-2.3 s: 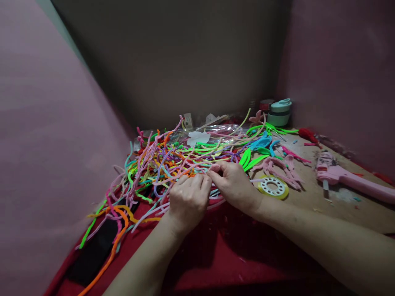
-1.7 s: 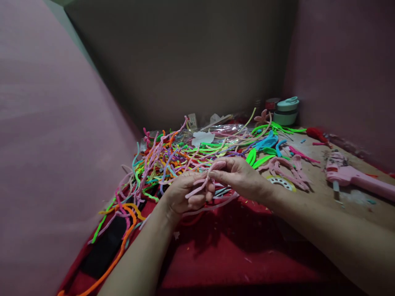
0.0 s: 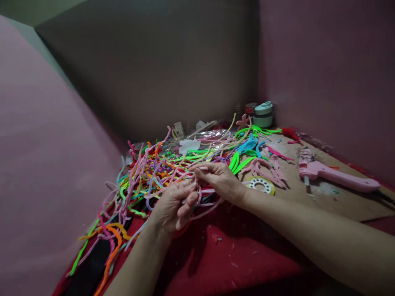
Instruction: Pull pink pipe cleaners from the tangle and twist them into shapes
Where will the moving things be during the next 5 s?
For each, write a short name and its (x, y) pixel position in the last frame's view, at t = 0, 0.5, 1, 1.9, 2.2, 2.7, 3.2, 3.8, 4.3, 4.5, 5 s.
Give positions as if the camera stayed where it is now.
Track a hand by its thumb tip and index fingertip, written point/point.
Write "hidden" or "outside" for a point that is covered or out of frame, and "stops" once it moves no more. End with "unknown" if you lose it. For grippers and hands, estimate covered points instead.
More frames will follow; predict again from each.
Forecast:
light pink pipe cleaner: (198, 186) (242, 146) (261, 162) stops
light pink pipe cleaner: hidden hidden hidden (176, 179) (162, 157) (197, 171) (192, 173) (183, 167) (193, 164) (191, 164) (186, 168)
left hand: (197, 185)/(196, 188) (240, 158)/(234, 166) (264, 150)/(258, 156) (172, 183)/(172, 186) (160, 167)/(159, 172) (192, 173)/(192, 184) (182, 185)/(183, 193) (161, 171)/(165, 171) (178, 169)/(186, 169) (178, 167)/(184, 177) (188, 172)/(192, 169)

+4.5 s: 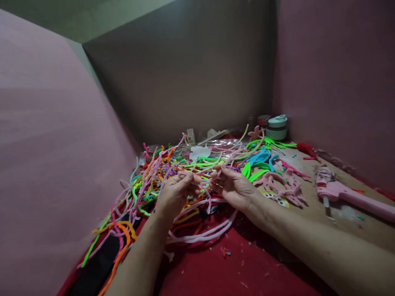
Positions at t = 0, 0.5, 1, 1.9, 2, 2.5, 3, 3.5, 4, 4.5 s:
light pink pipe cleaner: (205, 172) (200, 175) (198, 178) (197, 179) (198, 178) (197, 183) (196, 179) (196, 176) stops
left hand: (193, 174)/(197, 183) (203, 179)/(206, 176) (197, 172)/(199, 178) (196, 172)/(198, 173) (196, 172)/(200, 174) (194, 172)/(200, 178) (201, 176)/(203, 176) (206, 184)/(205, 186) (204, 182)/(205, 181) (207, 182)/(205, 183)
right hand: (221, 166)/(221, 168) (203, 187)/(207, 199) (202, 190)/(203, 197) (206, 187)/(204, 189) (206, 188)/(205, 189) (203, 193)/(207, 197) (204, 191)/(205, 199) (204, 193)/(206, 201) (206, 192)/(203, 191) (204, 190)/(204, 193)

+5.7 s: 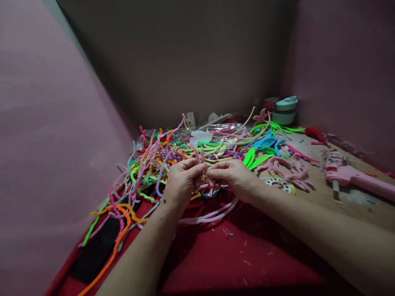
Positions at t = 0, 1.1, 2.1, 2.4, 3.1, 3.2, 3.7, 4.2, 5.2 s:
light pink pipe cleaner: (201, 162) (208, 162) (202, 165) (204, 165) (209, 166) (209, 167) (207, 168) (205, 168) (207, 174)
left hand: (209, 165)/(205, 170) (210, 165)/(209, 163) (207, 174)/(202, 180) (201, 165)/(202, 161) (210, 169)/(208, 173) (210, 169)/(206, 175) (205, 166)/(206, 170) (200, 172)/(202, 176) (205, 170)/(206, 174)
right hand: (207, 174)/(210, 182) (211, 168)/(219, 175) (212, 177)/(212, 185) (209, 168)/(214, 177) (210, 171)/(215, 179) (210, 172)/(216, 181) (208, 169)/(213, 177) (209, 169)/(207, 170) (206, 175)/(213, 186)

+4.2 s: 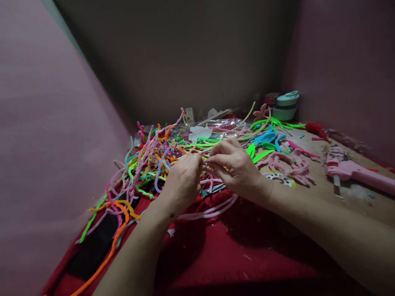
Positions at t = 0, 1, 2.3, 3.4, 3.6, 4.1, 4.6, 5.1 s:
light pink pipe cleaner: (204, 164) (207, 169) (210, 176) (211, 179) (212, 179) (211, 178) (217, 166) (217, 165)
left hand: (199, 167)/(202, 172) (204, 166)/(205, 170) (215, 164)/(209, 167) (214, 167)/(206, 170) (215, 167)/(207, 169) (208, 165)/(208, 168) (212, 175)/(223, 175) (216, 173)/(219, 177)
right hand: (209, 164)/(206, 165) (206, 170)/(213, 181) (206, 166)/(211, 174) (207, 176)/(213, 185) (208, 176)/(213, 185) (207, 173)/(213, 182) (215, 163)/(218, 166) (214, 167)/(215, 166)

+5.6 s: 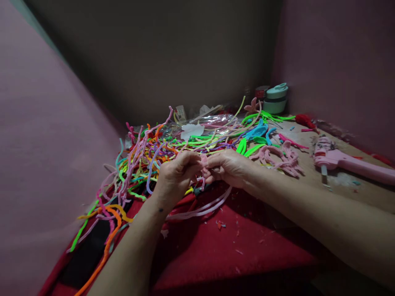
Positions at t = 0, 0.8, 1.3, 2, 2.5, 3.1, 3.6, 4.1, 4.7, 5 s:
left hand: (201, 167)/(203, 164) (199, 175)/(202, 177) (199, 183)/(205, 181) (208, 182)/(215, 180) (205, 167)/(198, 166) (209, 166)/(201, 169) (212, 172)/(204, 166) (208, 171)/(202, 169) (209, 166)/(206, 170) (212, 171)/(207, 172)
right hand: (205, 168)/(204, 166) (203, 172)/(205, 176) (205, 176)/(207, 179) (205, 174)/(207, 172) (202, 172)/(202, 169) (204, 169)/(205, 165) (206, 164)/(207, 163) (205, 164)/(205, 162) (206, 167)/(207, 164) (206, 170)/(207, 166)

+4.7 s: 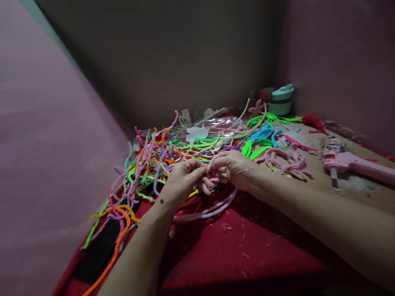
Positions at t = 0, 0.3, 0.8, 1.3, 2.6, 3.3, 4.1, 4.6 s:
light pink pipe cleaner: (210, 168) (211, 166) (208, 163) (206, 162) (209, 161) (207, 158) (203, 170) (204, 171)
left hand: (214, 168)/(211, 173) (217, 173)/(212, 174) (210, 169)/(209, 173) (210, 166)/(212, 175) (214, 164)/(214, 176) (209, 162)/(207, 167) (204, 161)/(201, 169) (208, 164)/(203, 168)
right hand: (212, 169)/(212, 167) (211, 172)/(212, 168) (210, 167)/(212, 166) (207, 162)/(214, 161) (207, 161)/(213, 158) (204, 159)/(208, 168) (202, 170)/(210, 181) (204, 172)/(212, 182)

